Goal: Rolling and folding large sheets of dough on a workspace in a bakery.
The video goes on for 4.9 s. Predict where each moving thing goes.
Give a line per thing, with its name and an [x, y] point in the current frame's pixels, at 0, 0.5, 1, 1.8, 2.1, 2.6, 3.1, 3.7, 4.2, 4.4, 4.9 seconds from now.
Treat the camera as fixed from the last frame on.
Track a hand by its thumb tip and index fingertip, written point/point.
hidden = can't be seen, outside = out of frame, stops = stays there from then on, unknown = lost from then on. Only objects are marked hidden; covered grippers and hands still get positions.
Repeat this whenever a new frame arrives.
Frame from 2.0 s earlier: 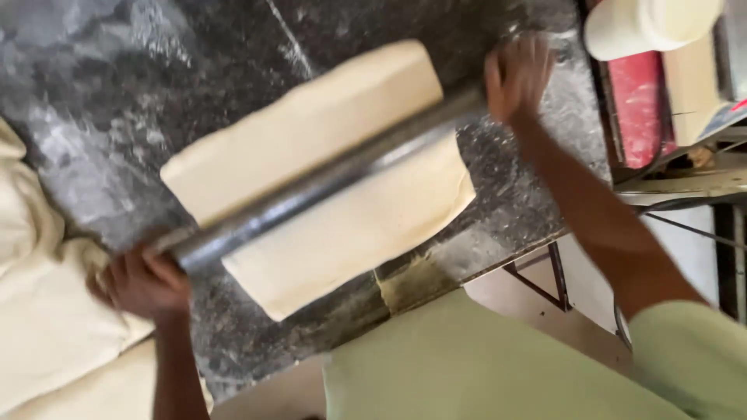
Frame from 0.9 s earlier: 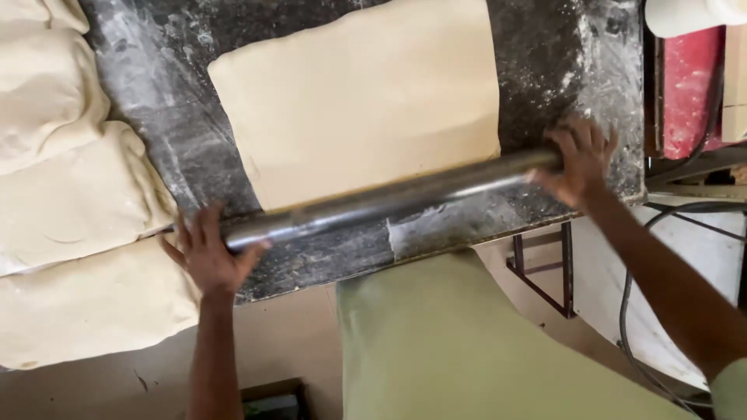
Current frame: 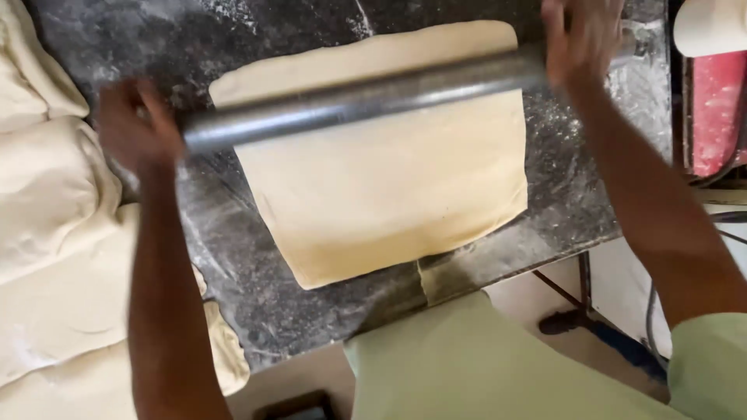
long metal rolling pin: [371, 98] [389, 225] [390, 211] [431, 271] stops
flat rectangular dough sheet: [379, 154] [379, 154] [379, 154] [379, 154] [369, 164] [362, 166] [309, 186] [302, 166] [291, 195] [298, 162] [310, 148]
left hand: [156, 95]/[158, 106] [221, 257]/[224, 252] [246, 262]/[221, 252] [278, 234]/[258, 230] [281, 205]/[268, 200] [271, 226]/[261, 198] [367, 264]/[370, 252] [409, 188]/[401, 182] [349, 216]/[350, 197] [430, 267]/[437, 253] [202, 186]/[185, 194]
right hand: [550, 24]/[574, 11] [532, 154]/[546, 141] [518, 162]/[538, 129] [496, 186]/[509, 143] [472, 142]/[479, 123] [451, 149]/[438, 136] [693, 43]/outside [684, 21]/outside [471, 188]/[466, 173] [442, 160]/[438, 146] [411, 130]/[421, 112]

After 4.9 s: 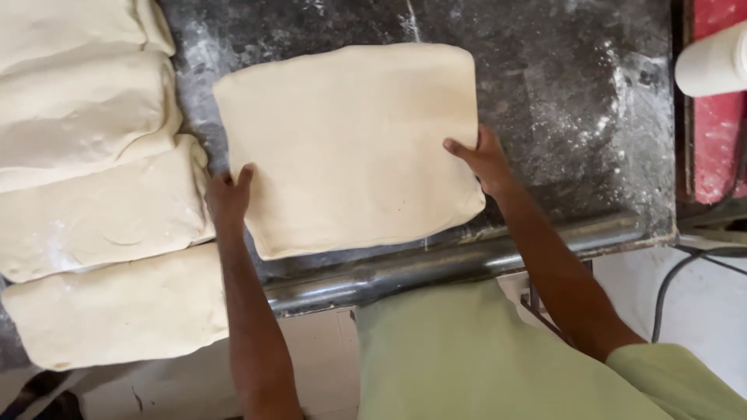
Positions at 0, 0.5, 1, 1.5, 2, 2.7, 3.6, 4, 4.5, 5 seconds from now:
long metal rolling pin: [449, 265] [449, 265] [447, 274] [374, 192] [417, 182] [473, 150] [517, 145] [482, 144] [359, 166] [287, 172]
flat rectangular dough sheet: [353, 148] [386, 149] stops
left hand: [251, 168]/[233, 175] [280, 200]/[261, 194] [280, 299]/[279, 268] [312, 139]/[321, 117] [433, 190]/[445, 178] [508, 136]/[506, 137] [548, 129]/[545, 126] [461, 135]/[474, 113] [248, 282]/[240, 274] [249, 279]/[245, 273]
right hand: [446, 141]/[455, 129] [529, 158]/[540, 146] [562, 269]/[560, 244] [405, 350]/[410, 334] [462, 331]/[474, 315] [570, 233]/[601, 214] [566, 244]/[591, 222] [514, 236]/[504, 201] [314, 188]/[312, 167] [255, 185]/[254, 170]

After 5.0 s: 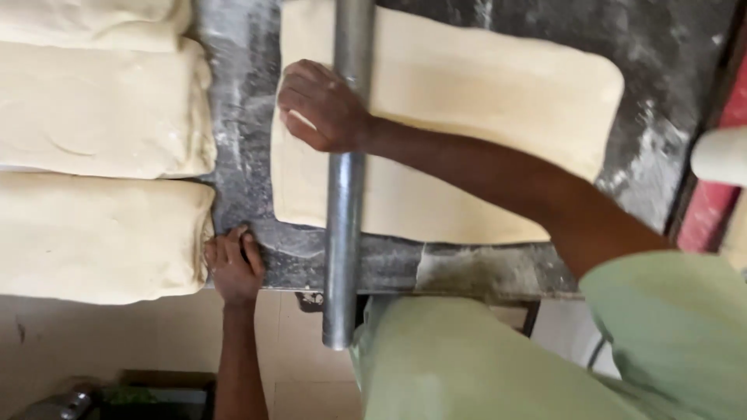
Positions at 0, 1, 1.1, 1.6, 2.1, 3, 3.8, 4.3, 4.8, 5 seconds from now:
long metal rolling pin: [349, 134] [424, 141] [447, 148] [471, 141] [501, 146] [551, 161] [542, 152] [461, 125] [420, 116] [412, 124]
left hand: [252, 243]/[249, 235] [427, 151]/[441, 135] [463, 161]/[472, 155] [493, 159]/[493, 159] [523, 164]/[517, 164] [565, 173]/[564, 170] [436, 182]/[442, 165] [254, 249]/[241, 241] [249, 245]/[240, 238] [260, 236]/[251, 229]
right hand: [303, 138]/[305, 121] [522, 188]/[530, 173] [590, 231]/[601, 217] [600, 256]/[623, 239] [601, 256]/[626, 239] [591, 262]/[617, 244] [532, 182]/[528, 154] [443, 126]/[441, 103] [397, 134]/[396, 111] [388, 128]/[382, 112]

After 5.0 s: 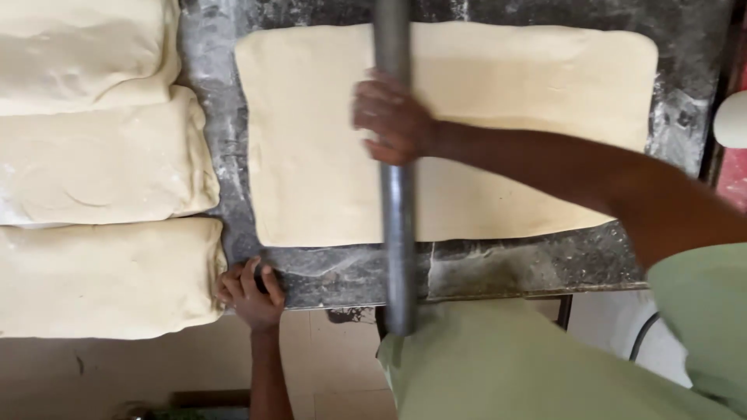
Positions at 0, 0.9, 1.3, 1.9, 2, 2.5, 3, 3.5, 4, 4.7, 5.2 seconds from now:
long metal rolling pin: [397, 134] [415, 127] [486, 140] [530, 143] [523, 144] [606, 130] [471, 110] [329, 119] [245, 120] [351, 102] [476, 104]
left hand: [263, 264]/[254, 258] [380, 128]/[382, 111] [517, 149]/[509, 151] [554, 138]/[561, 133] [528, 153]/[535, 146] [647, 129]/[677, 104] [253, 254]/[244, 245] [230, 263]/[223, 256] [220, 264]/[218, 255] [334, 104]/[339, 82] [491, 107]/[495, 107]
right hand: [373, 141]/[366, 127] [441, 162]/[441, 136] [623, 240]/[638, 225] [606, 249]/[622, 228] [609, 253]/[628, 231] [644, 215]/[661, 194] [444, 137]/[433, 102] [320, 153]/[312, 126] [217, 157]/[216, 135] [412, 147]/[414, 124] [607, 234]/[636, 221]

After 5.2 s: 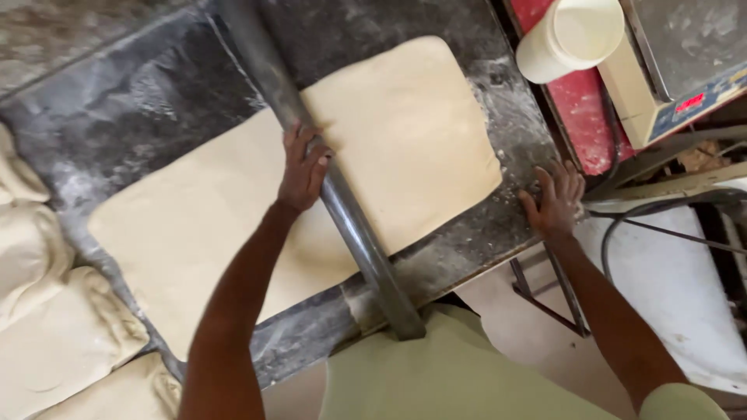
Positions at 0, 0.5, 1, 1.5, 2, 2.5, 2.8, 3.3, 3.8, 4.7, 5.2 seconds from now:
long metal rolling pin: [313, 161] [368, 156] [432, 115] [386, 145] [229, 228] [113, 299] [102, 305] [219, 230] [290, 170] [403, 132] [350, 172]
left hand: [326, 157]/[334, 153] [387, 160]/[393, 157] [473, 128]/[479, 119] [373, 187]/[372, 167] [353, 343]/[297, 322] [254, 419]/outside outside [182, 219]/[166, 196] [300, 154]/[311, 149] [422, 151]/[419, 129] [164, 369]/[144, 361]
right hand: [522, 197]/[539, 173] [510, 207]/[530, 179] [532, 211]/[554, 182] [443, 167]/[440, 145] [240, 244]/[213, 220] [85, 346]/[79, 325] [55, 365]/[24, 341] [315, 218]/[303, 208] [510, 189]/[524, 165] [430, 153]/[447, 122] [357, 199]/[352, 161]

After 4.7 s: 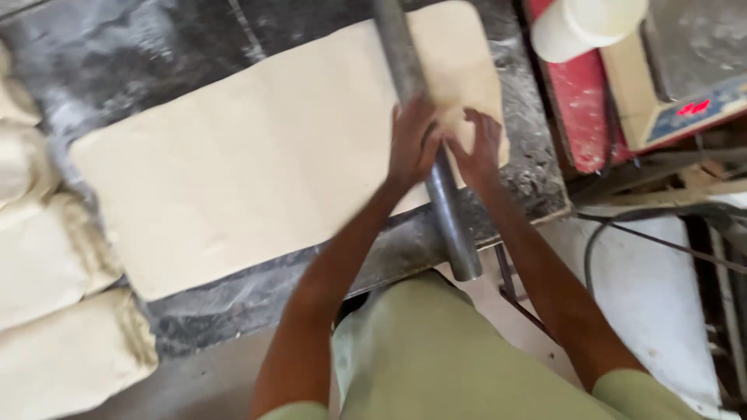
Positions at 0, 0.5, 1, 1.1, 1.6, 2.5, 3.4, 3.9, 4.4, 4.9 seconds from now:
long metal rolling pin: [417, 111] [358, 144] [290, 189] [290, 175] [262, 124] [310, 176] [310, 161] [298, 107] [303, 124] [338, 217]
left hand: [432, 133]/[433, 110] [149, 301]/[132, 290] [111, 233]/[94, 212] [93, 207]/[75, 186] [60, 163]/[65, 158] [144, 245]/[110, 213] [139, 203]/[139, 200] [121, 146]/[121, 152] [164, 186]/[161, 177] [235, 280]/[216, 249]
right hand: [441, 138]/[463, 110] [360, 171]/[362, 133] [346, 179]/[360, 142] [366, 139]/[385, 116] [353, 72]/[373, 63] [368, 145]/[374, 108] [455, 83]/[470, 67] [447, 15]/[462, 7] [451, 39]/[458, 29] [476, 180]/[481, 132]

